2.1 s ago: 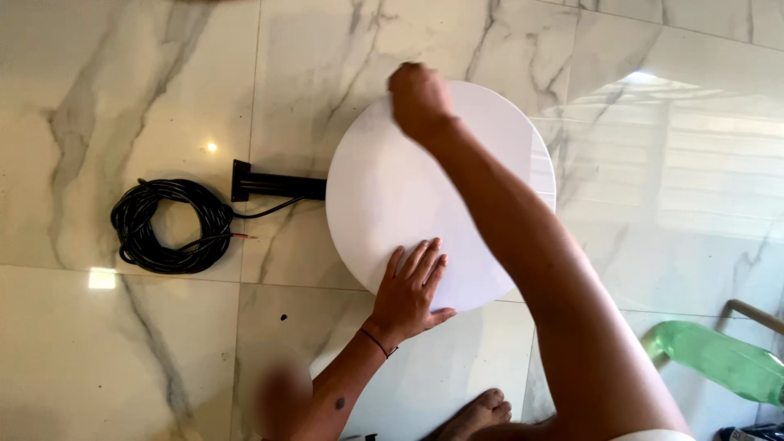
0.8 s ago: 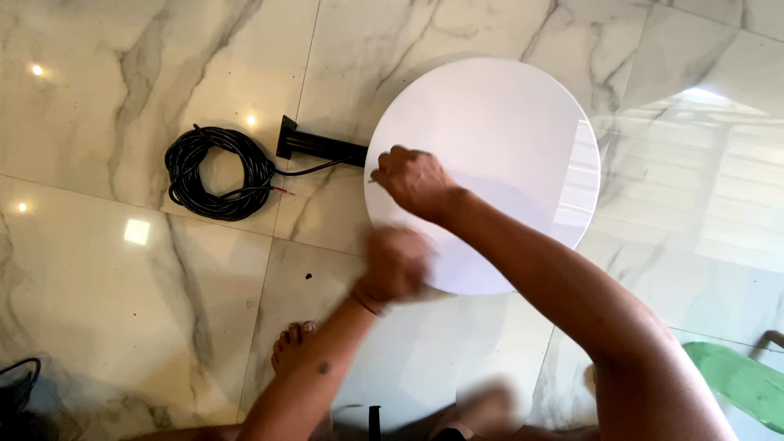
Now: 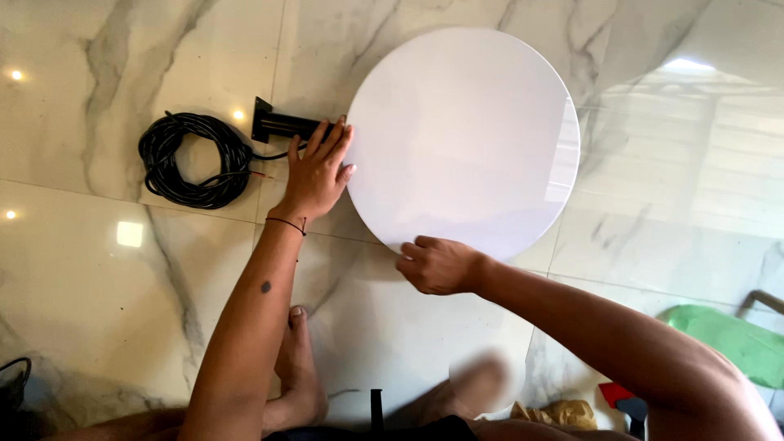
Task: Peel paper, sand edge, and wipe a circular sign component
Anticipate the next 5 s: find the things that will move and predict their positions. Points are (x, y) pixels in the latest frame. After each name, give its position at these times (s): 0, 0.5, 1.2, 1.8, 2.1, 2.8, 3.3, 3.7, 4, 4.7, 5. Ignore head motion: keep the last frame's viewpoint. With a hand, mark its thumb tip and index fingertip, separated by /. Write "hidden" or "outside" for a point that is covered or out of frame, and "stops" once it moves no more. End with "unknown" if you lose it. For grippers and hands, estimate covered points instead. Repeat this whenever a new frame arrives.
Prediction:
thin metal blade: (399, 255) (493, 262) (461, 273) (462, 273) (531, 247) (525, 262) (524, 255) (501, 269) (522, 252) (531, 269) (561, 268)
left hand: (351, 167)/(352, 129) (372, 185)/(373, 152) (410, 216)/(404, 180) stops
right hand: (410, 269)/(420, 271) (490, 272)/(487, 272) (464, 277)/(460, 280) (468, 275)/(465, 276) (530, 249)/(528, 251) (530, 257)/(525, 259) (525, 255)/(521, 257) (504, 269)/(500, 273) (521, 256)/(520, 258) (535, 267)/(537, 262) (566, 273)/(567, 267)

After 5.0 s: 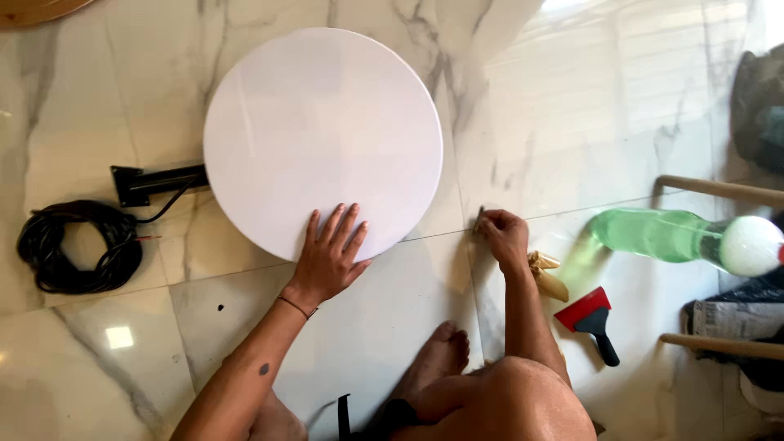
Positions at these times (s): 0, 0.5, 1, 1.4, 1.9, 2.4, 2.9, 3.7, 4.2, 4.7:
thin metal blade: (479, 218) (509, 201) stops
white wiping tissue: hidden outside outside outside outside (158, 282) (218, 68) (237, 181) (351, 261) (369, 258)
left hand: (370, 260)/(367, 226) (138, 249)/(134, 258) unknown
right hand: (484, 221)/(484, 215) (501, 231)/(502, 220) (485, 239)/(489, 227) (486, 246)/(491, 231) (442, 197)/(434, 190) (211, 317)/(177, 257) (257, 90)/(241, 75) (269, 190)/(248, 185) (382, 268)/(363, 262) (379, 265)/(373, 262)

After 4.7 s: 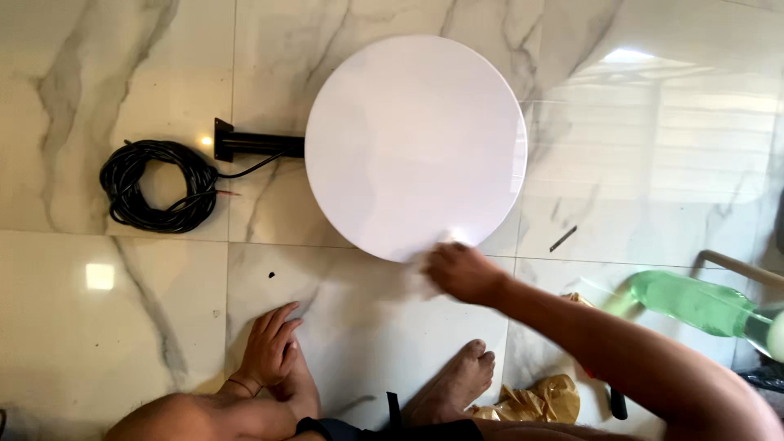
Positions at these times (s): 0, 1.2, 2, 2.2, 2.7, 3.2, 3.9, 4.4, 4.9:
white wiping tissue: (431, 263) (441, 187) (441, 119) (552, 54) (316, 105) (440, 65) (339, 297) (361, 56) (450, 317)
left hand: (295, 342)/(304, 321) (294, 340)/(302, 320) (292, 342)/(299, 324) (291, 344)/(298, 326) (291, 344)/(297, 329) (287, 346)/(294, 328) (289, 345)/(297, 328) (269, 306)/(275, 283) (329, 170)/(328, 134)
right hand: (435, 272)/(429, 267) (471, 187)/(457, 173) (473, 136)/(461, 120) (546, 81)/(544, 66) (333, 162)/(328, 134) (450, 97)/(445, 80) (362, 284)/(343, 279) (376, 88)/(363, 66) (453, 313)/(448, 314)

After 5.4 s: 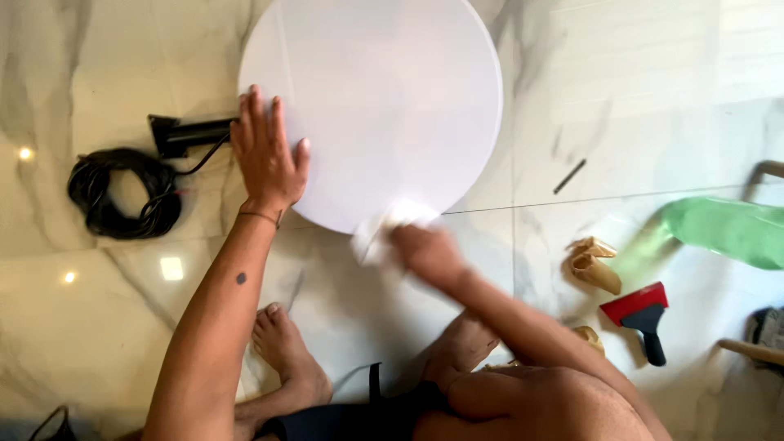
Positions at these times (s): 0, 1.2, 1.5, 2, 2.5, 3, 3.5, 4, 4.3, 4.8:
white wiping tissue: (386, 233) (488, 99) outside (254, 97) (387, 213) (431, 128) (285, 0) (378, 213) (404, 172) (452, 173)
left hand: (306, 145)/(277, 102) (305, 147)/(274, 103) (302, 141)/(271, 100) (139, 119)/(156, 91) (277, 137)/(257, 97) (277, 140)/(256, 98) (272, 143)/(234, 104) (271, 149)/(238, 103) (274, 151)/(245, 103) (273, 146)/(255, 104)
right hand: (409, 243)/(397, 235) (503, 78)/(506, 63) outside (246, 143)/(250, 142) (386, 225)/(389, 229) (431, 167)/(418, 151) (308, 8)/(287, 5) (360, 242)/(354, 242) (428, 163)/(418, 163) (445, 191)/(433, 192)

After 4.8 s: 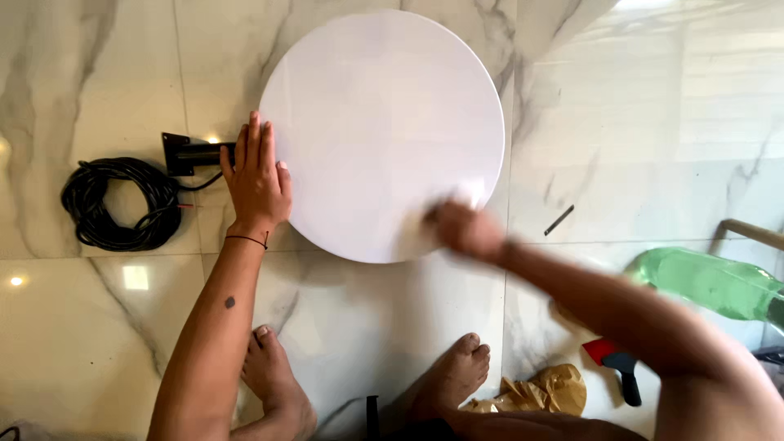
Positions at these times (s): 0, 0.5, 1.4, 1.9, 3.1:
white wiping tissue: (451, 206) (484, 97) (412, 270) (433, 320) hidden
left hand: (283, 166)/(271, 125) (249, 173)/(235, 144) (229, 176)/(222, 139) (318, 177)/(312, 144) outside
right hand: (443, 222)/(431, 222) (502, 90)/(498, 74) (408, 280)/(417, 282) (454, 292)/(446, 296) (450, 167)/(445, 152)

